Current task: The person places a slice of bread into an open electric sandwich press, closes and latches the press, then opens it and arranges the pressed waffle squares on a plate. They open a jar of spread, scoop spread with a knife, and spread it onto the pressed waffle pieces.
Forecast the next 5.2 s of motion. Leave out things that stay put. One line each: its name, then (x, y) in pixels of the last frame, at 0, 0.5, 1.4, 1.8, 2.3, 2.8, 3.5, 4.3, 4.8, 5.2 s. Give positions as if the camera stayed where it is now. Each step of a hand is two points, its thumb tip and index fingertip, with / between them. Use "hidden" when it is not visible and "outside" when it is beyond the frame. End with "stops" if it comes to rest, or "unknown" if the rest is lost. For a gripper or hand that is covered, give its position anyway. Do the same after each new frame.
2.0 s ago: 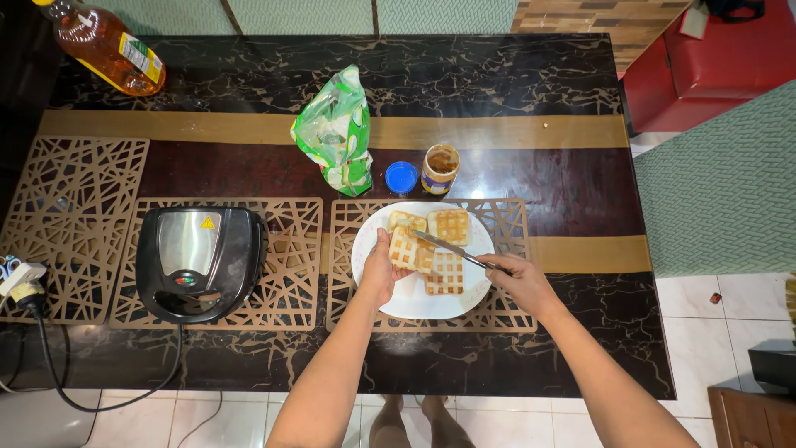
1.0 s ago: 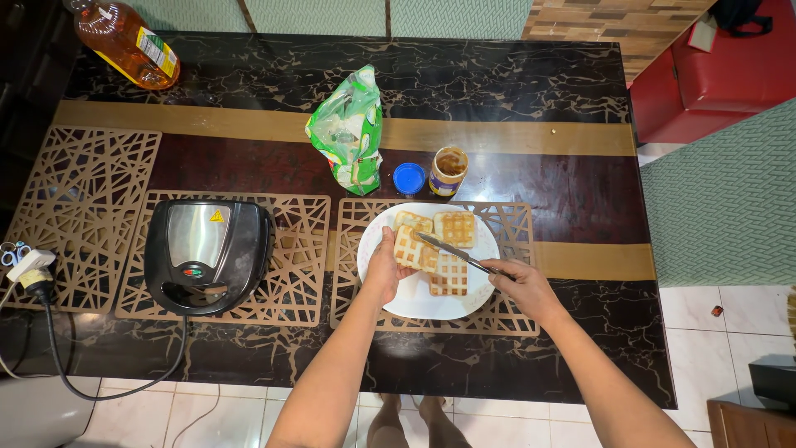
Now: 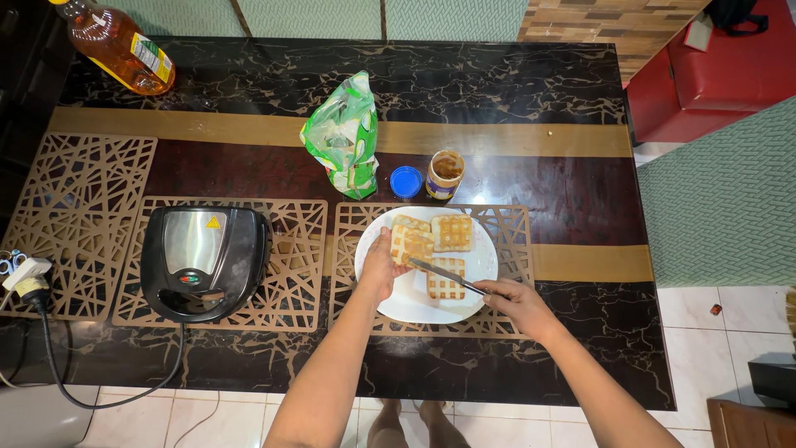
metal table knife: (458, 280) (462, 261) (457, 262) (453, 273) (461, 278) (450, 277) (456, 270) (456, 266) (455, 260) (455, 252)
left hand: (384, 228)/(399, 232) (383, 229)/(403, 233) (385, 225)/(407, 228) (384, 223)/(401, 228) (376, 225)/(403, 226) (363, 218)/(409, 222) stops
right hand: (484, 300)/(473, 287) (490, 283)/(481, 271) (481, 284)/(471, 270) (479, 292)/(469, 279) (488, 293)/(476, 284) (484, 287)/(470, 284) (490, 285)/(478, 279) (477, 272)/(475, 266) (476, 265)/(475, 257) (476, 257)/(475, 250)

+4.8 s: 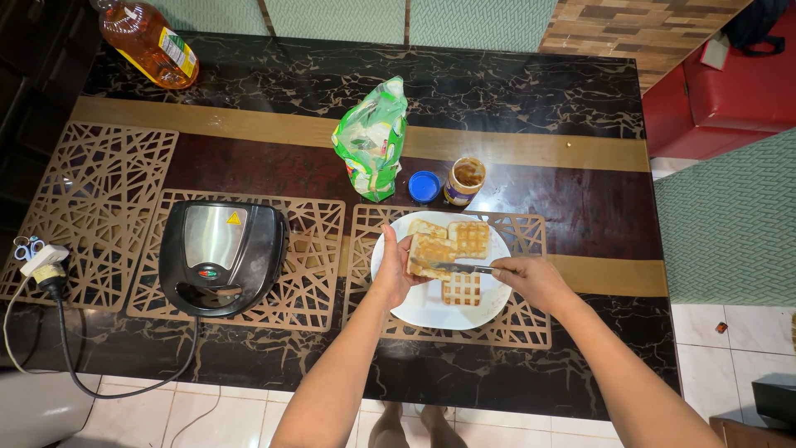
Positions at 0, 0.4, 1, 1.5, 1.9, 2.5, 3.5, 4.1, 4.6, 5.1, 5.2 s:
waffle square with peanut butter: (432, 256) (431, 258) (430, 261) (426, 249) (422, 245) (419, 242) stops
metal table knife: (474, 269) (474, 260) (474, 250) (461, 253) (456, 257) (461, 253) (471, 249) (477, 246) (479, 253) (478, 267) (476, 268)
left hand: (384, 226)/(428, 233) (384, 226)/(429, 233) (384, 228)/(429, 235) (378, 227)/(421, 227) (384, 230)/(414, 227) (388, 231)/(412, 225) (387, 231)/(407, 226) (392, 224)/(419, 227) (392, 222)/(417, 226) stops
right hand: (496, 274)/(494, 266) (496, 266)/(495, 260) (499, 257)/(499, 248) (484, 267)/(484, 262) (477, 272)/(476, 272) (480, 269)/(477, 268) (492, 267)/(491, 266) (501, 267)/(501, 255) (504, 276)/(495, 255) (500, 288)/(492, 267) (500, 290)/(493, 270)

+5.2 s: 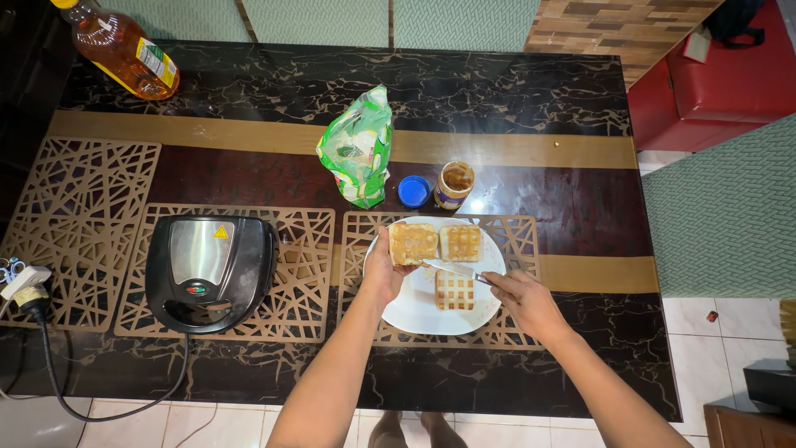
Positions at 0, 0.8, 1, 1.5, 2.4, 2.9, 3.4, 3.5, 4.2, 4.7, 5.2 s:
metal table knife: (469, 273) (467, 276) (466, 275) (451, 284) (459, 277) (453, 282) (461, 278) (460, 281) (462, 275) (440, 270) (435, 271)
right hand: (493, 294)/(485, 273) (488, 301)/(484, 282) (491, 300)/(485, 283) (478, 310)/(466, 302) (487, 302)/(476, 294) (478, 307)/(469, 292) (483, 301)/(479, 289) (478, 305)/(477, 290) (481, 306)/(484, 289) (463, 299)/(452, 295) (456, 294)/(445, 291)

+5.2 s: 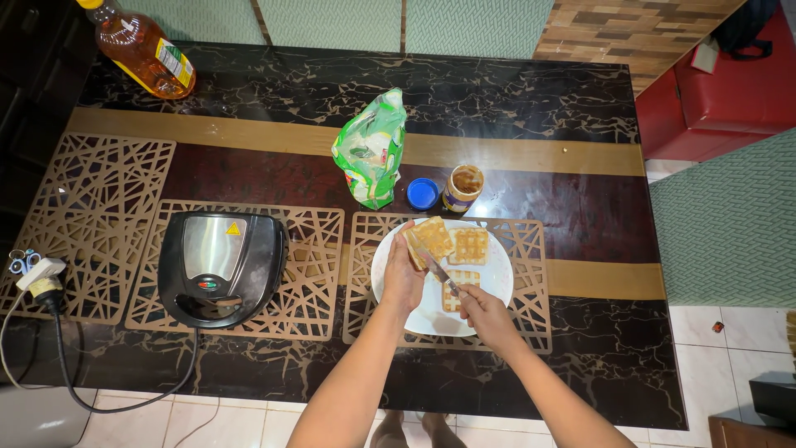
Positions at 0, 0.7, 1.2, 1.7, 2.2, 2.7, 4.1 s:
metal table knife: (442, 274) (447, 266) (459, 264) (463, 263) (459, 261) (468, 258) (469, 261)
right hand: (462, 297)/(452, 294) (471, 295)/(462, 289) (480, 291)/(473, 283) (485, 292)/(475, 285) (480, 287)/(468, 283) (489, 284)/(478, 281) (493, 271)/(492, 267)

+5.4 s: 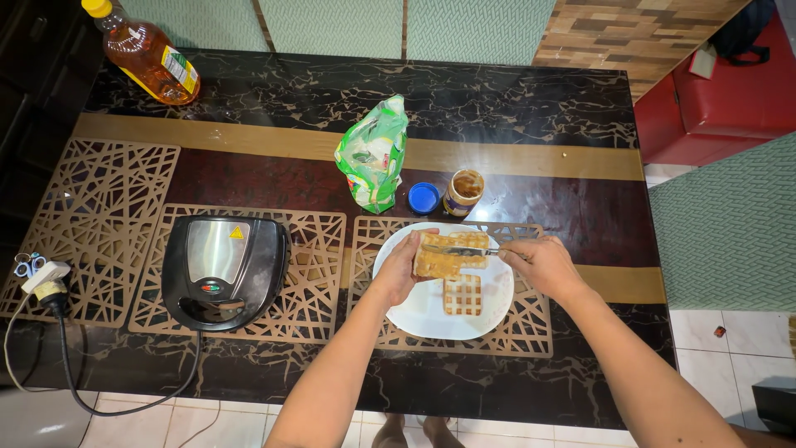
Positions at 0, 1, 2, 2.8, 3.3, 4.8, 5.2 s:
waffle square with peanut butter: (438, 256) (425, 233) (423, 232) (427, 231) (426, 232) stops
metal table knife: (478, 251) (458, 269) (457, 275) (458, 268) (460, 272) (460, 261) (452, 271)
left hand: (415, 232)/(437, 233) (380, 232)/(409, 217) (372, 236)/(409, 217) (375, 234)/(416, 215) (371, 235)/(412, 216) stops
right hand: (502, 254)/(502, 253) (472, 290)/(465, 267) (476, 296)/(469, 278) (479, 290)/(470, 268) (480, 295)/(472, 273) (479, 285)/(472, 263) (473, 297)/(467, 275)

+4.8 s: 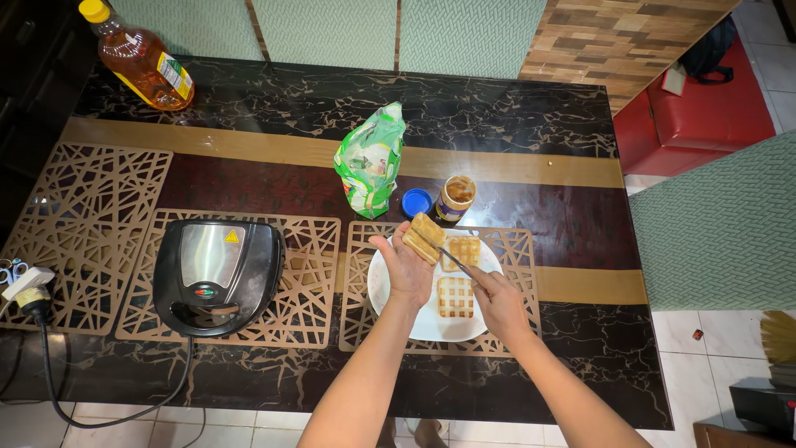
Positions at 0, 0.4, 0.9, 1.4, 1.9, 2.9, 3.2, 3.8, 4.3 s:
waffle square with peanut butter: (424, 238) (420, 239) (420, 240) (414, 240) (416, 254) (416, 253) (414, 259) (418, 275) (409, 285)
metal table knife: (458, 264) (450, 274) (448, 279) (449, 280) (462, 274) (461, 275) (461, 275) (457, 279) (454, 277)
left hand: (371, 239)/(412, 221) (368, 241)/(408, 224) (365, 239)/(408, 224) (359, 239)/(402, 225) (385, 242)/(405, 235) (391, 242)/(402, 238) (391, 246)/(401, 242) (399, 262)/(407, 263) (391, 268)/(398, 268)
right hand: (476, 287)/(469, 266) (471, 299)/(464, 277) (469, 304)/(463, 284) (472, 308)/(465, 287) (481, 300)/(477, 281) (479, 300)/(475, 281) (480, 300)/(476, 281) (477, 305)/(473, 286) (479, 307)/(474, 288)

